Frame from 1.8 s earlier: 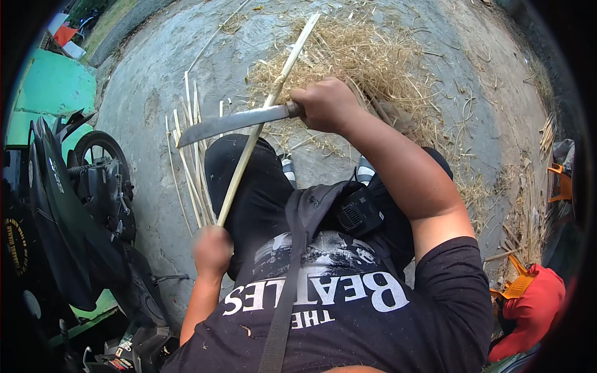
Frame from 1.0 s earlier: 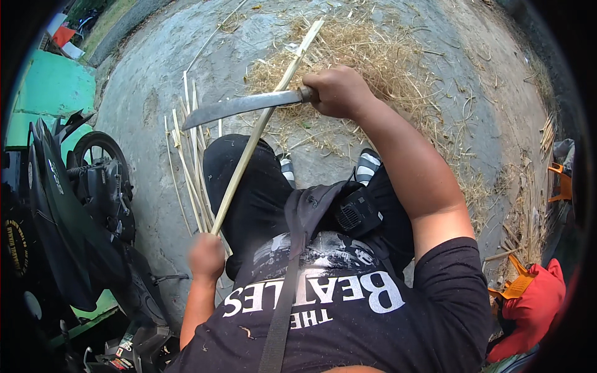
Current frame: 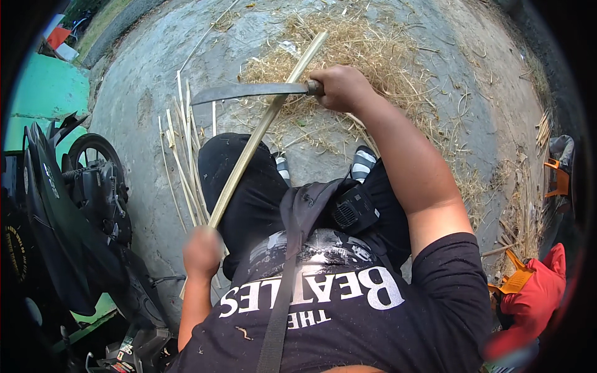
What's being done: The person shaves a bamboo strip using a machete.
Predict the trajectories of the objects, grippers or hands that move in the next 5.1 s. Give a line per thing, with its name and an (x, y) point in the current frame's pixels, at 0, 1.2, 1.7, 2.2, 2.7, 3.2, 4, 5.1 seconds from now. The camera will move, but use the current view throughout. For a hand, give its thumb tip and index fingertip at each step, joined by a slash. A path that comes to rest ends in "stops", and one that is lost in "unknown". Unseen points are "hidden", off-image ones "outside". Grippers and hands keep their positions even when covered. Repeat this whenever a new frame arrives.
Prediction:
machete with wooden handle: (259, 89) (271, 69) (268, 59) (264, 72) (273, 53) (256, 66) (289, 38) (276, 76)
right hand: (319, 92)/(320, 88) (319, 89)/(318, 86) (319, 81)/(321, 78) (319, 82)/(323, 79) (322, 73)/(326, 75) (313, 76)/(319, 75) (341, 65)/(343, 64) (333, 69)/(336, 67)

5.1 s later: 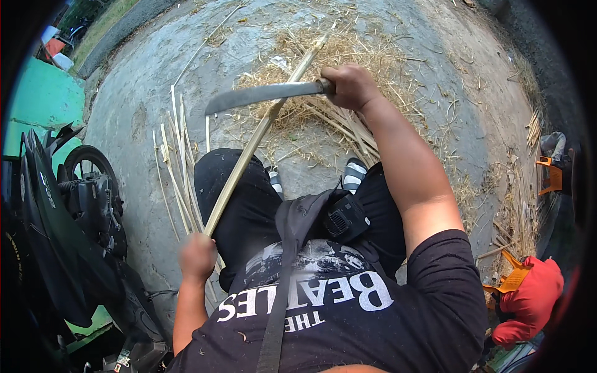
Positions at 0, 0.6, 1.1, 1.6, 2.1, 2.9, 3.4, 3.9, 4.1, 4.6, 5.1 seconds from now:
machete with wooden handle: (271, 91) (321, 38) (358, 24) (289, 43) (254, 96) (238, 112) (274, 63) (312, 28) (267, 75) (256, 108) (252, 81)
left hand: (214, 239)/(202, 246) (216, 234)/(203, 241) (215, 232)/(204, 239) (220, 235)/(211, 239) (218, 239)/(214, 249) (216, 241)/(212, 249) (215, 235)/(210, 243) (210, 235)/(206, 240) (214, 238)/(210, 247) (219, 225)/(217, 239) (220, 222)/(216, 235)
right hand: (326, 85)/(329, 83) (346, 76)/(348, 77) (370, 65)/(374, 63) (339, 78)/(338, 74) (320, 102)/(316, 97) (301, 107)/(298, 101) (320, 87)/(321, 86) (342, 71)/(342, 68) (322, 94)/(323, 87) (313, 115)/(314, 103) (302, 104)/(303, 100)

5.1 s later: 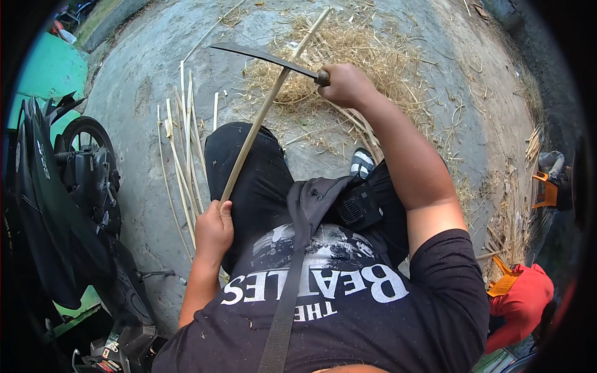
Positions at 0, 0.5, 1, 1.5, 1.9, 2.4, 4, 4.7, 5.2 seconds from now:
machete with wooden handle: (272, 59) (278, 63) (282, 56) (253, 80) (248, 98) (253, 122) (290, 43) (262, 97) (306, 35)
long bamboo strip: (268, 103) (270, 100) (270, 98) (266, 95) (267, 100) (276, 108) (269, 95) (264, 115) (268, 111)
left hand: (229, 200)/(222, 214) (229, 198)/(222, 212) (229, 197)/(223, 212) (228, 198)/(223, 210) (227, 201)/(221, 213) (226, 209)/(221, 222) (230, 205)/(225, 218) (222, 224)/(219, 233) (222, 216)/(217, 224)
right hand: (321, 87)/(322, 83) (325, 88)/(327, 84) (329, 84)/(332, 80) (311, 99)/(313, 94) (310, 99)/(310, 95) (310, 101)/(315, 96) (333, 75)/(337, 73) (325, 88)/(326, 86) (347, 67)/(347, 66)

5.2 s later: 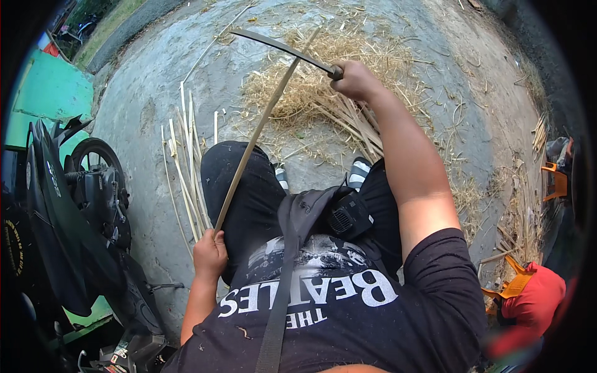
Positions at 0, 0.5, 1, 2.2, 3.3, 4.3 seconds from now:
machete with wooden handle: (289, 50) (281, 68) (289, 79) (265, 130) (287, 73) (278, 85)
long bamboo strip: (259, 128) (270, 122) (261, 126) (277, 125) (268, 129) (269, 130)
left hand: (220, 230)/(216, 238) (225, 224)/(221, 231) (216, 219)/(212, 227) (227, 220)/(222, 228) (223, 219)/(216, 228) (222, 215)/(215, 224)
right hand: (332, 78)/(333, 77) (331, 88)/(332, 85) (337, 116)/(336, 106) (320, 122)/(325, 119) (332, 104)/(331, 101) (329, 104)/(326, 100)

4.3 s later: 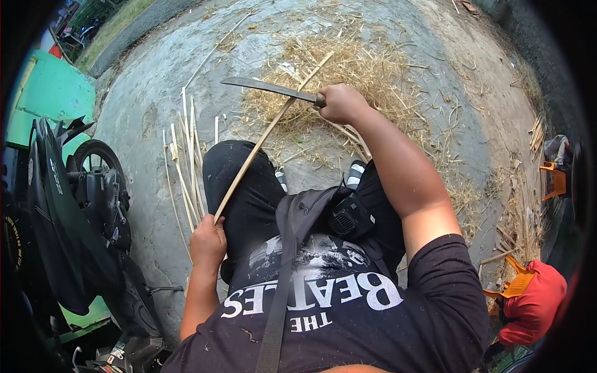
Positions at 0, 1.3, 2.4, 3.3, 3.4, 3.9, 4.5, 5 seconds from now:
machete with wooden handle: (275, 89) (272, 95) (297, 55) (349, 24) (363, 18) (376, 15) (353, 12) (316, 21)
long bamboo strip: (267, 132) (262, 147) (256, 139) (251, 126) (254, 126) (248, 118) (248, 118) (245, 122)
left hand: (221, 216)/(214, 225) (217, 240)/(212, 249) (216, 236)/(215, 244) stops
right hand: (324, 106)/(321, 102) (327, 106)/(324, 101) (334, 91)/(334, 88) (355, 70)/(361, 64) (357, 57)/(360, 55) (372, 47)/(366, 39) (354, 55)/(359, 55) (349, 60)/(322, 68)

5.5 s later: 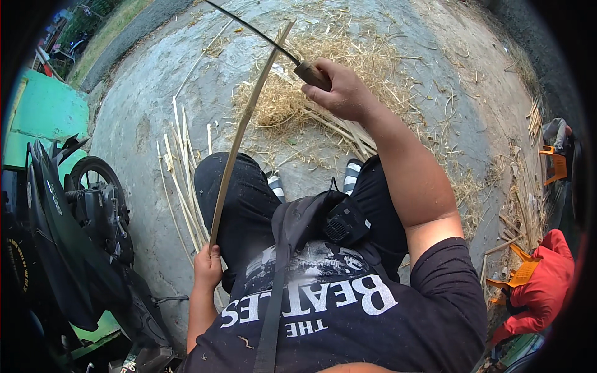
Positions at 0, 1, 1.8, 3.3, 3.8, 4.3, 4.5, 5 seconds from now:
machete with wooden handle: (266, 38) (269, 64) (238, 102) (252, 111) (289, 57) (301, 40) (298, 34) (235, 136)
long bamboo strip: (241, 130) (247, 135) (246, 131) (244, 149) (248, 150) (231, 140) (227, 134) (252, 128)
left hand: (217, 245)/(217, 253) (217, 243)/(213, 254) (217, 243)/(215, 253) (208, 254)/(206, 264) (210, 255)/(207, 265) (211, 253)/(213, 262) (204, 241)/(214, 253) (220, 226)/(216, 233)
right hand: (306, 86)/(305, 78) (329, 69)/(333, 66) (300, 100)/(305, 96) (314, 110)/(311, 102) (334, 91)/(330, 87) (324, 79)/(337, 75) (317, 74)/(334, 74) (281, 140)/(292, 124)

